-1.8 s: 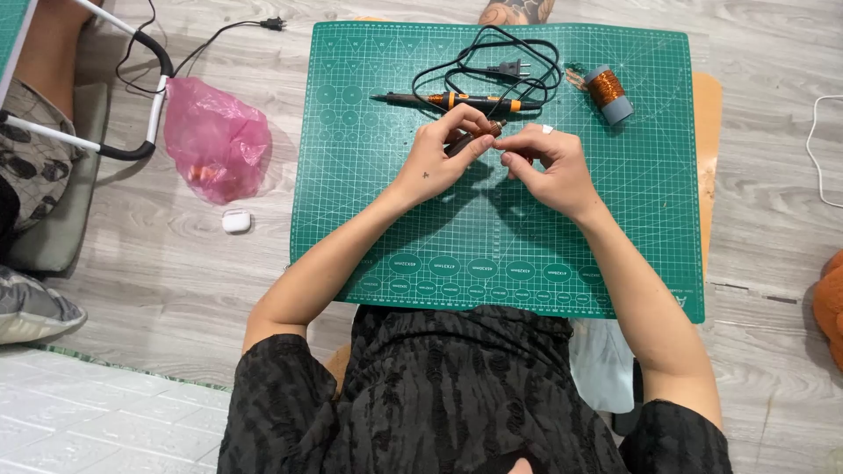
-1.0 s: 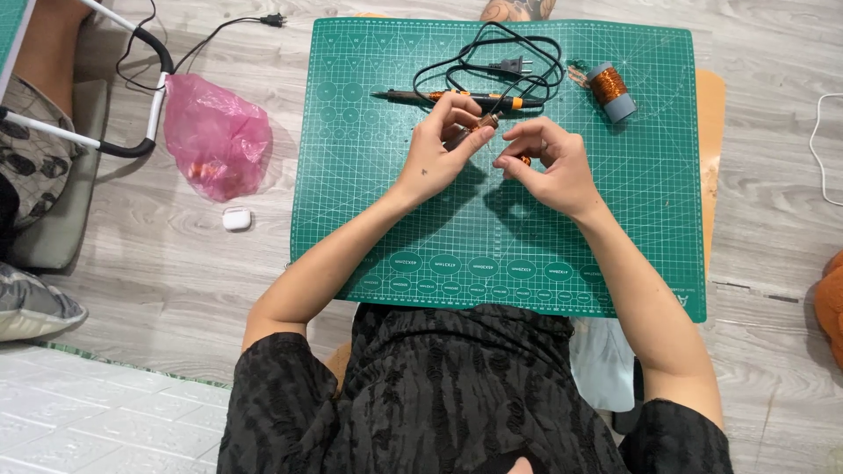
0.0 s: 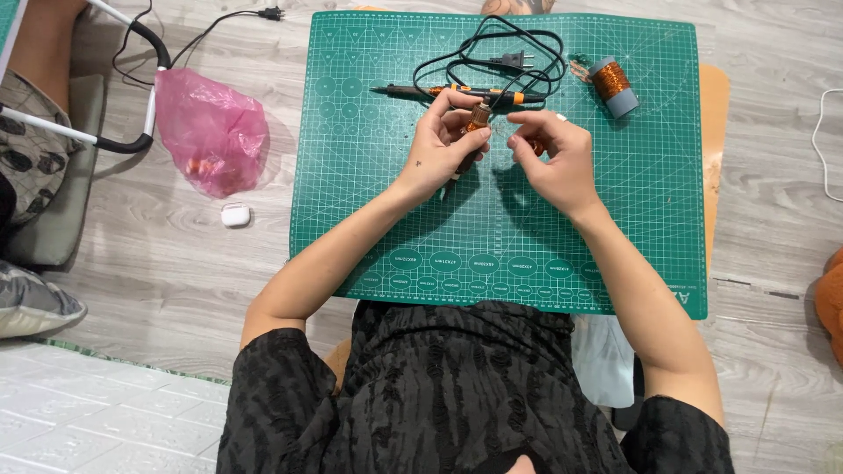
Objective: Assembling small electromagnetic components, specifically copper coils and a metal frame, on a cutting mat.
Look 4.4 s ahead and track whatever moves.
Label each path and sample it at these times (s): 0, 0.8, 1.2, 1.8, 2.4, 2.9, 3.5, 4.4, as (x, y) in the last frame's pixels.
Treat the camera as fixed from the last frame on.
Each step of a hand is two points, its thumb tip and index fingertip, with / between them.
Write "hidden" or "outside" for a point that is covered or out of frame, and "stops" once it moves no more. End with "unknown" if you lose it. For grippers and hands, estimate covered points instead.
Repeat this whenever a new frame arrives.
brown copper-wrapped screwdriver: (466, 154) (473, 167) (471, 168) (467, 169) (463, 171) (460, 173) (448, 176) (448, 173)
small copper wire coil: (537, 146) (545, 150) (541, 152) (543, 155) hidden hidden (566, 133) (608, 111)
left hand: (486, 132)/(482, 101) (486, 137)/(494, 115) (488, 142)/(488, 118) (482, 142)/(483, 119) (479, 143)/(481, 122) stops
right hand: (515, 136)/(509, 119) (518, 129)/(518, 133) (515, 129)/(515, 138) (516, 135)/(512, 141) (531, 129)/(522, 136) (508, 143)/(510, 155) (542, 119)/(536, 117) (587, 90)/(590, 91)

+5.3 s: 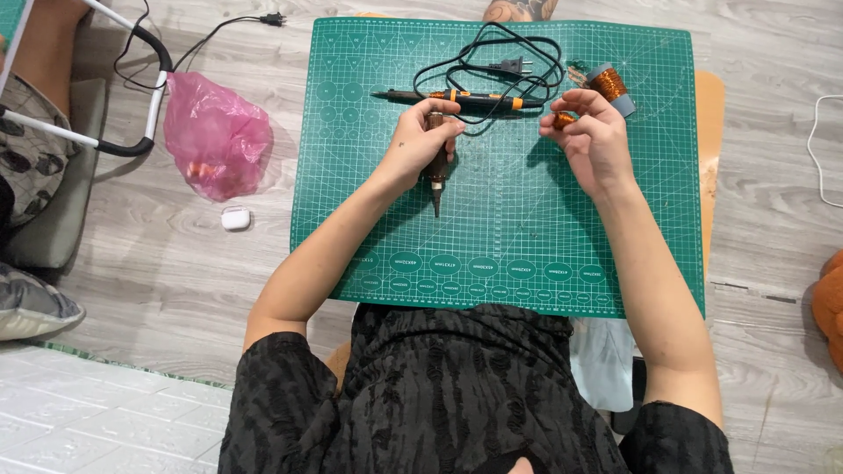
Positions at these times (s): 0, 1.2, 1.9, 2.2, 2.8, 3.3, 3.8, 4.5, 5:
brown copper-wrapped screwdriver: (436, 165) (435, 162) (432, 162) (432, 162) (432, 163) (432, 163) (422, 156) (415, 155) (416, 168)
small copper wire coil: (564, 120) (565, 100) (567, 106) (562, 125) (561, 130) (563, 121) (557, 127) (560, 123) (564, 109)
left hand: (459, 127)/(458, 109) (460, 125)/(460, 109) (457, 125)/(456, 106) (458, 126)/(456, 106) (458, 126)/(458, 108) (458, 127)/(456, 108) (445, 115)/(444, 97) (442, 117)/(444, 99) (453, 139)/(462, 122)
right hand: (571, 129)/(568, 94) (576, 102)/(579, 86) (584, 96)/(578, 94) (567, 112)/(567, 100) (552, 119)/(561, 104) (566, 108)/(577, 88) (560, 116)/(567, 84) (567, 112)/(578, 85) (557, 115)/(578, 92)

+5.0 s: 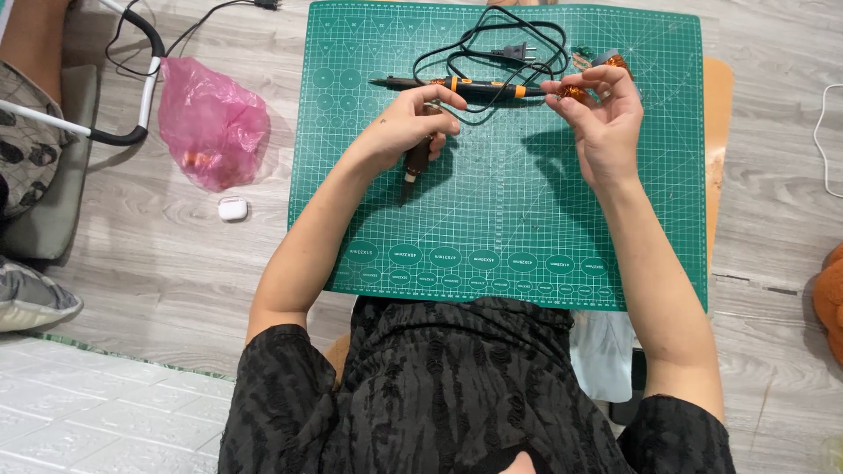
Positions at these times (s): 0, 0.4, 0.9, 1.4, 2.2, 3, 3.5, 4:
brown copper-wrapped screwdriver: (418, 155) (419, 157) (415, 143) (417, 151) hidden (489, 202) stops
small copper wire coil: (572, 93) (558, 101) (550, 105) (547, 122) (560, 118) (538, 134) (534, 140) (528, 141)
left hand: (455, 126)/(465, 108) (462, 137)/(472, 108) (442, 101)/(448, 71) (443, 95)/(441, 75) (487, 145)/(466, 150) (496, 131)/(492, 129) (488, 116)/(484, 120) (486, 115)/(479, 121)
right hand: (564, 101)/(587, 76) (543, 110)/(565, 89) (539, 115)/(549, 92) (536, 119)/(539, 103) (566, 108)/(563, 94) (519, 147)/(521, 125) (515, 151)/(519, 135) (515, 157)/(527, 135)

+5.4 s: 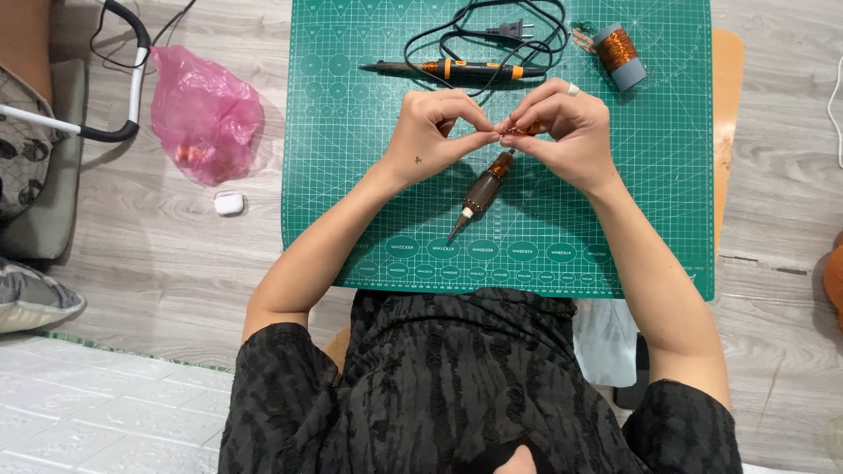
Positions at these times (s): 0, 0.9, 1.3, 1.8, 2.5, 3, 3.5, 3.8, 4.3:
small copper wire coil: (529, 129) hidden hidden hidden hidden (555, 119) (525, 140) hidden hidden
left hand: (496, 135)/(489, 135) (488, 129)/(492, 119) (473, 108)/(477, 116) (480, 119)/(476, 133) (483, 112)/(470, 109) (484, 113)/(463, 109) (469, 88)/(449, 90) (466, 88)/(447, 89) (461, 79)/(446, 80)
right hand: (507, 140)/(523, 132) (511, 128)/(507, 128) (513, 130)/(507, 129) (500, 145)/(494, 146) (506, 137)/(506, 137) (518, 110)/(526, 106) (496, 154)/(503, 144) (508, 156)/(507, 151) (565, 77)/(575, 73)

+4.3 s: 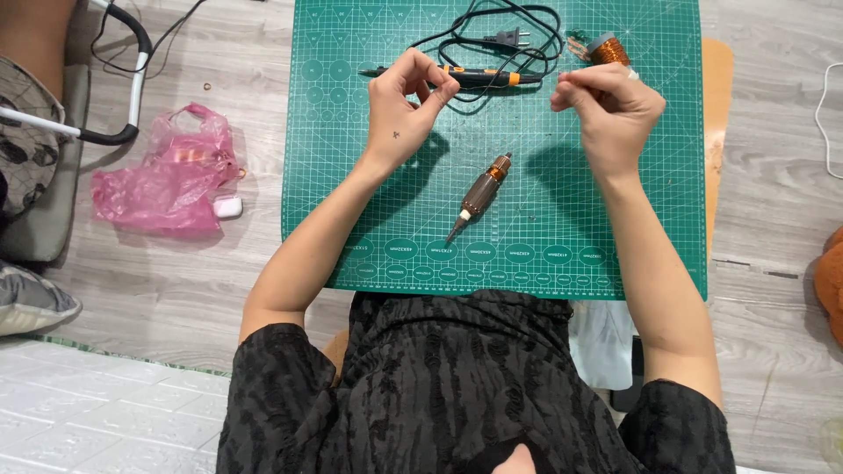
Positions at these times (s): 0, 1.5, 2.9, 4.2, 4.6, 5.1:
left hand: (459, 85)/(445, 86) (465, 98)/(476, 57) (490, 105)/(495, 105) (487, 139)/(494, 141) (481, 134)/(487, 138) (480, 128)/(480, 130)
right hand: (560, 83)/(569, 79) (513, 140)/(515, 115) (511, 120)/(513, 111) (498, 136)/(492, 143) (509, 119)/(512, 125) (518, 121)/(514, 117)

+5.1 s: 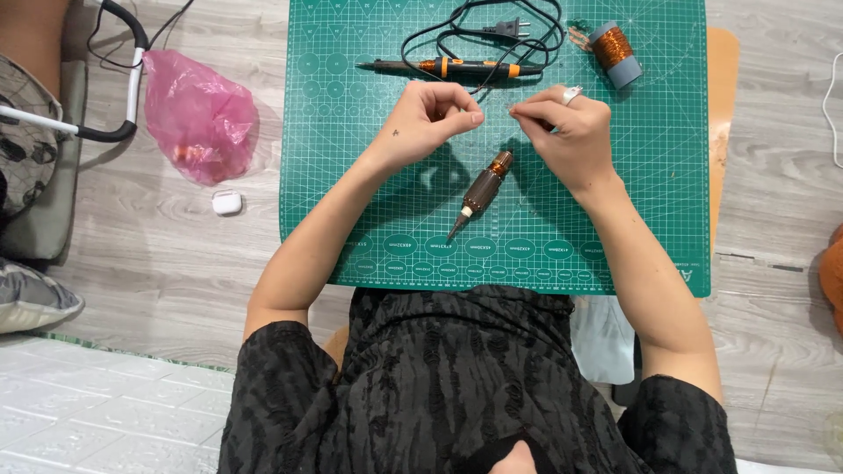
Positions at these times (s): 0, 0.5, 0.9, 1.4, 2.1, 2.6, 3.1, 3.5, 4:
small copper wire coil: (537, 127) (533, 128) (549, 120) hidden hidden (533, 139) (543, 133) (554, 121) (553, 120)
left hand: (480, 119)/(479, 122) (478, 116)/(469, 118) (473, 107)/(463, 110) (485, 121)/(475, 125) (479, 102)/(471, 107) (478, 94)/(469, 101) (446, 68)/(441, 75) (435, 67)/(431, 76) (452, 87)/(470, 72)
right hand: (518, 112)/(514, 109) (502, 126)/(511, 118) (512, 116)/(515, 112) (498, 140)/(492, 135) (491, 144)/(480, 125) (499, 139)/(500, 143) (497, 135)/(519, 142) (514, 115)/(516, 111) (513, 115)/(517, 106)

